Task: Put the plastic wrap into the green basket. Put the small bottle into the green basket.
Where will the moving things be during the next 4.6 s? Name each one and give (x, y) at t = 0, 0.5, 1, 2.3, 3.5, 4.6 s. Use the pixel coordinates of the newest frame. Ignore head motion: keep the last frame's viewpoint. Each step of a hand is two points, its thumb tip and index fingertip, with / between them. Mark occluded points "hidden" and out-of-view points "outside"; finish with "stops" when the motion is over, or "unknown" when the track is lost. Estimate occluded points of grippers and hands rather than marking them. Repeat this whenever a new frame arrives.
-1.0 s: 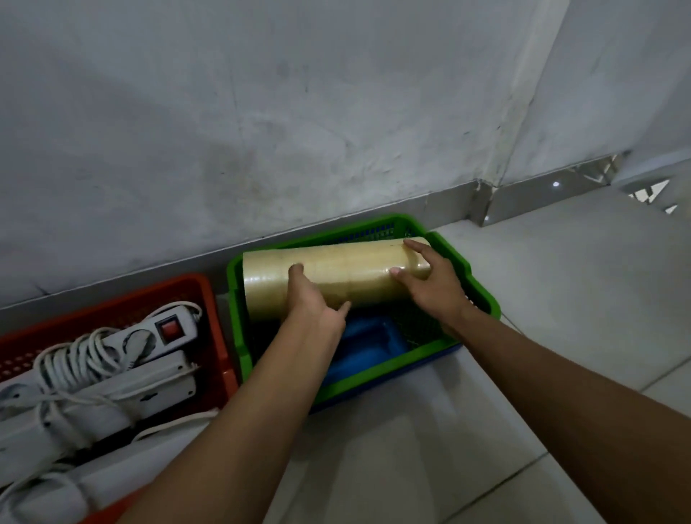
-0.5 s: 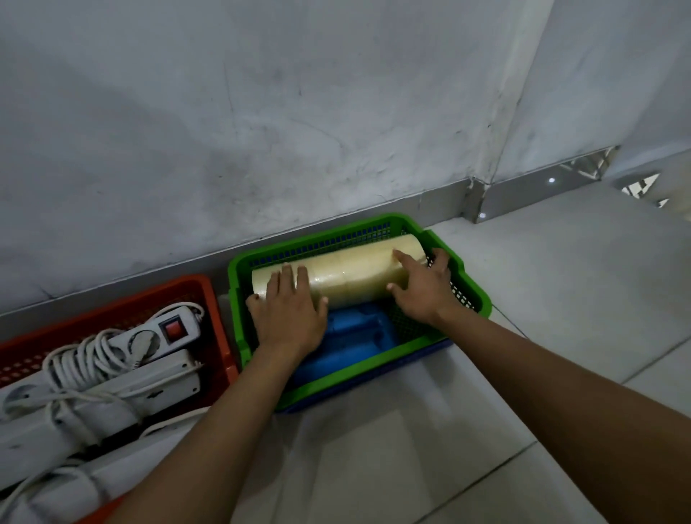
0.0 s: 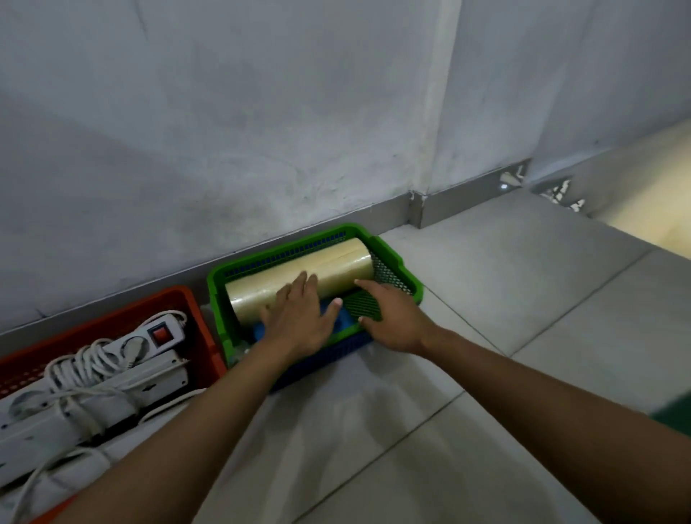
small white pump bottle: hidden outside outside (337, 263) (313, 292) (329, 287)
blue and white box: (329, 319) (329, 319) (329, 319) (329, 319) (319, 325) (314, 317)
left hand: (340, 295)/(314, 268) outside/(612, 503) outside (314, 263)/(309, 254) (330, 332)/(325, 313) (676, 335)/(650, 280)
right hand: (359, 320)/(357, 281) outside/(607, 519) outside (345, 302)/(351, 235) (311, 301)/(301, 302) (625, 264)/(633, 205)

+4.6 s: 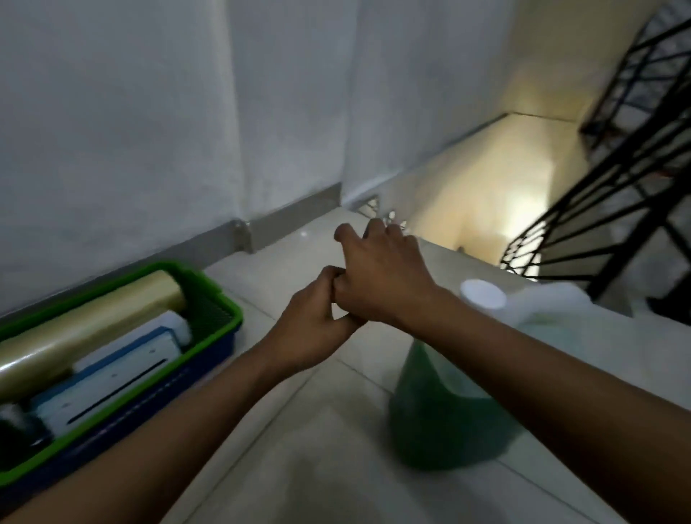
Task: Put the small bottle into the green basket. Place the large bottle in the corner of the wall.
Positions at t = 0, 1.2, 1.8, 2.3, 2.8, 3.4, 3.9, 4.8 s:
large jug of green liquid: (475, 384) (336, 301) (287, 261) (239, 230) (225, 216) (229, 220) stops
green plastic basket: (108, 362) (108, 362) (108, 362) (108, 362) (108, 362) (108, 362) (116, 350) (118, 331)
left hand: (370, 310)/(358, 274) (341, 295)/(293, 236) (290, 250)/(238, 207) (267, 216)/(209, 197) (239, 211)/(207, 195) (224, 272)/(211, 252) (123, 385)/(83, 365) (128, 374)/(89, 346)
right hand: (335, 266)/(339, 223) (322, 199)/(339, 230) (271, 308)/(327, 271) (236, 280)/(270, 243) (202, 250)/(256, 226) (222, 254)/(265, 232) (175, 358)/(182, 353) (180, 342)/(195, 336)

